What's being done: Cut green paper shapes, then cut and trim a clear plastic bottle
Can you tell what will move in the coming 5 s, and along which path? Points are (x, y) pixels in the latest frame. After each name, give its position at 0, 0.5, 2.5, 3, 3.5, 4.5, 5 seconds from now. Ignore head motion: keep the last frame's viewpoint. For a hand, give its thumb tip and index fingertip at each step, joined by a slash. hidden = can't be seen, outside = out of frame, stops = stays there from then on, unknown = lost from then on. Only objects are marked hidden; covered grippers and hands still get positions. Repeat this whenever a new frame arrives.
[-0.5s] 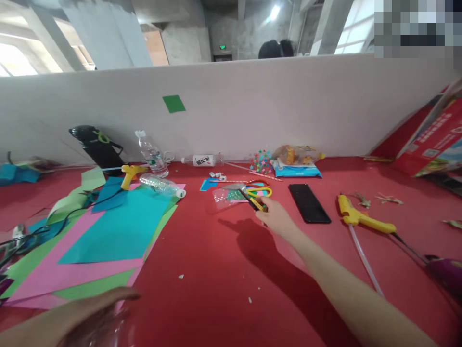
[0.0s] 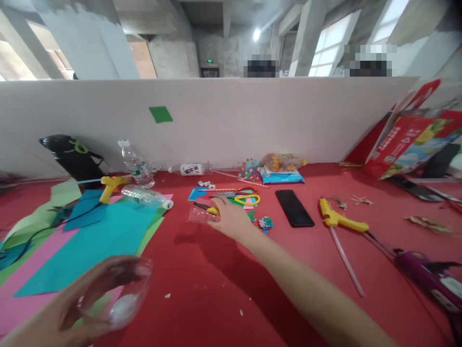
clear plastic bottle top with white cap: hidden (161, 256) hidden hidden (181, 228) (174, 227) (169, 221)
clear ribbed plastic bottle bottom: (203, 212) (217, 177) (223, 167) stops
yellow utility knife: (209, 209) (230, 178) (217, 224) stops
white wipe: hidden hidden hidden (264, 161) (261, 158) (242, 249) (162, 292)
right hand: (209, 221)/(211, 204) (223, 184)/(227, 174) (262, 172)/(262, 167) (265, 160)/(268, 156) (276, 158)/(270, 158) (253, 267)/(240, 252) outside/(147, 315)

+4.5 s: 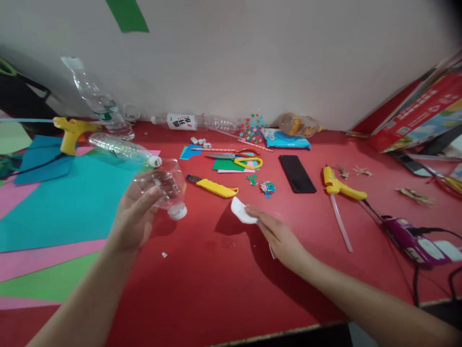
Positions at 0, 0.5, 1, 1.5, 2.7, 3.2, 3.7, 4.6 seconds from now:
clear plastic bottle top with white cap: (163, 186) (155, 176) (152, 173) (171, 159) (156, 157) (184, 165) (211, 158) (213, 163)
white wipe: (244, 212) (153, 252) (234, 221) (170, 220) hidden (176, 263) (205, 233) (205, 233)
left hand: (160, 184)/(163, 172) (140, 172)/(153, 159) (137, 166)/(154, 157) (161, 155)/(169, 144) (140, 145)/(153, 134) (177, 158)/(182, 149) (213, 161)/(208, 142) (215, 153)/(217, 151)
right hand: (254, 229)/(239, 214) (142, 304)/(140, 272) (230, 233)/(216, 217) (193, 228)/(171, 225) unknown

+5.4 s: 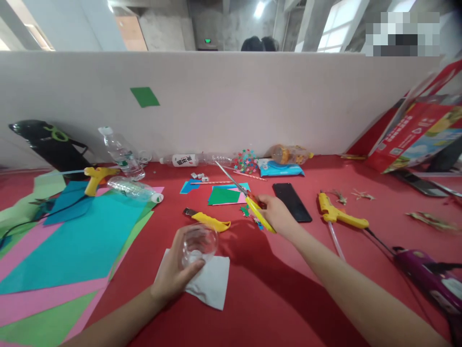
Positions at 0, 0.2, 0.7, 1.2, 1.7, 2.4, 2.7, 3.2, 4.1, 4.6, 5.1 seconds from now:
clear plastic bottle top with white cap: (199, 246) (206, 233) (222, 205) (216, 185) (208, 182) (207, 181) (206, 181) (202, 179) (200, 181) (193, 183) (189, 185)
scissors with yellow and red handles: (246, 196) (233, 207) (253, 190) (266, 188) (257, 195) (256, 197) (256, 198) (259, 196) (257, 197) stops
right hand: (248, 212)/(253, 211) (225, 225)/(239, 224) (239, 206)/(249, 205) (256, 199)/(269, 200) (258, 205)/(268, 209) (260, 210)/(268, 210) (261, 212)/(269, 215) (260, 209)/(272, 211) (265, 212)/(271, 214) (266, 214)/(270, 213) (269, 213)/(271, 211)

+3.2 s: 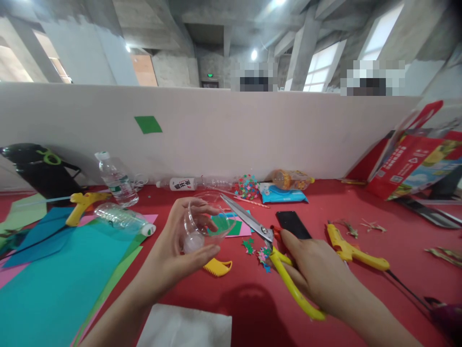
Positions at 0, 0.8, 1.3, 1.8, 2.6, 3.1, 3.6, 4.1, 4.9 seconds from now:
clear plastic bottle top with white cap: (206, 222) (203, 224) (196, 227) (191, 231) (191, 248) (190, 250) (192, 252) (199, 259) (202, 222)
left hand: (220, 240)/(207, 209) (218, 241)/(204, 208) (195, 248)/(202, 214) (192, 254)/(202, 219) (186, 270)/(205, 228) (181, 275)/(205, 229) (180, 276)/(206, 229) (177, 289)/(215, 240) (214, 230)/(204, 206)
right hand: (270, 252)/(283, 254) (275, 255)/(283, 258) (277, 257)/(281, 255) (280, 256)/(283, 254) (278, 257)/(279, 254) (279, 258)/(283, 257) (277, 259)/(281, 258) (279, 260)/(284, 258) (275, 254)/(284, 259)

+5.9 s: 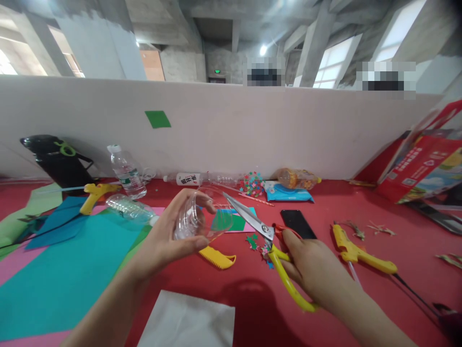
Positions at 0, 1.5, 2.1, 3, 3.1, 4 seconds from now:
clear plastic bottle top with white cap: (202, 218) hidden (200, 240) (207, 223) (206, 224) (197, 233)
right hand: (272, 247)/(285, 253) (282, 254)/(284, 251) (281, 254)/(287, 255) (281, 250)/(287, 248) (283, 251)/(287, 248) (283, 254)/(287, 255)

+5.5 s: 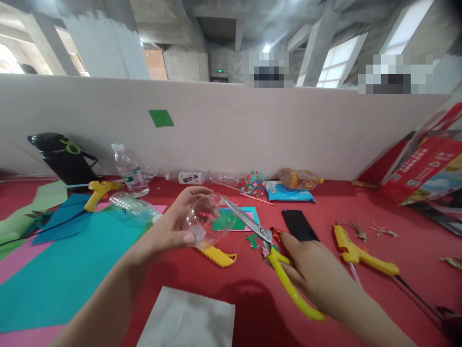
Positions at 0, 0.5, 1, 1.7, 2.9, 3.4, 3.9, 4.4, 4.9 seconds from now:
clear plastic bottle top with white cap: (209, 221) (209, 216) (206, 216) (201, 220) (198, 222) (202, 224) (207, 224) stops
scissors with yellow and red handles: (268, 239) (270, 237) (269, 237) (271, 236) (274, 233) (276, 234) (276, 237) (273, 238) (271, 238)
left hand: (199, 237)/(212, 194) (227, 228)/(212, 198) (223, 230)/(210, 198) (209, 238)/(210, 204) (190, 217)/(212, 197) (188, 208)/(219, 201) (192, 205)/(223, 204) (197, 211)/(225, 204) (193, 211)/(224, 204)
right hand: (272, 255)/(284, 260) (275, 251)/(286, 253) (275, 252)/(284, 255) (279, 249)/(287, 251) (283, 247)/(289, 246) (277, 246)/(291, 250) (279, 250)/(291, 253) (278, 252)/(290, 255) (277, 250)/(289, 257)

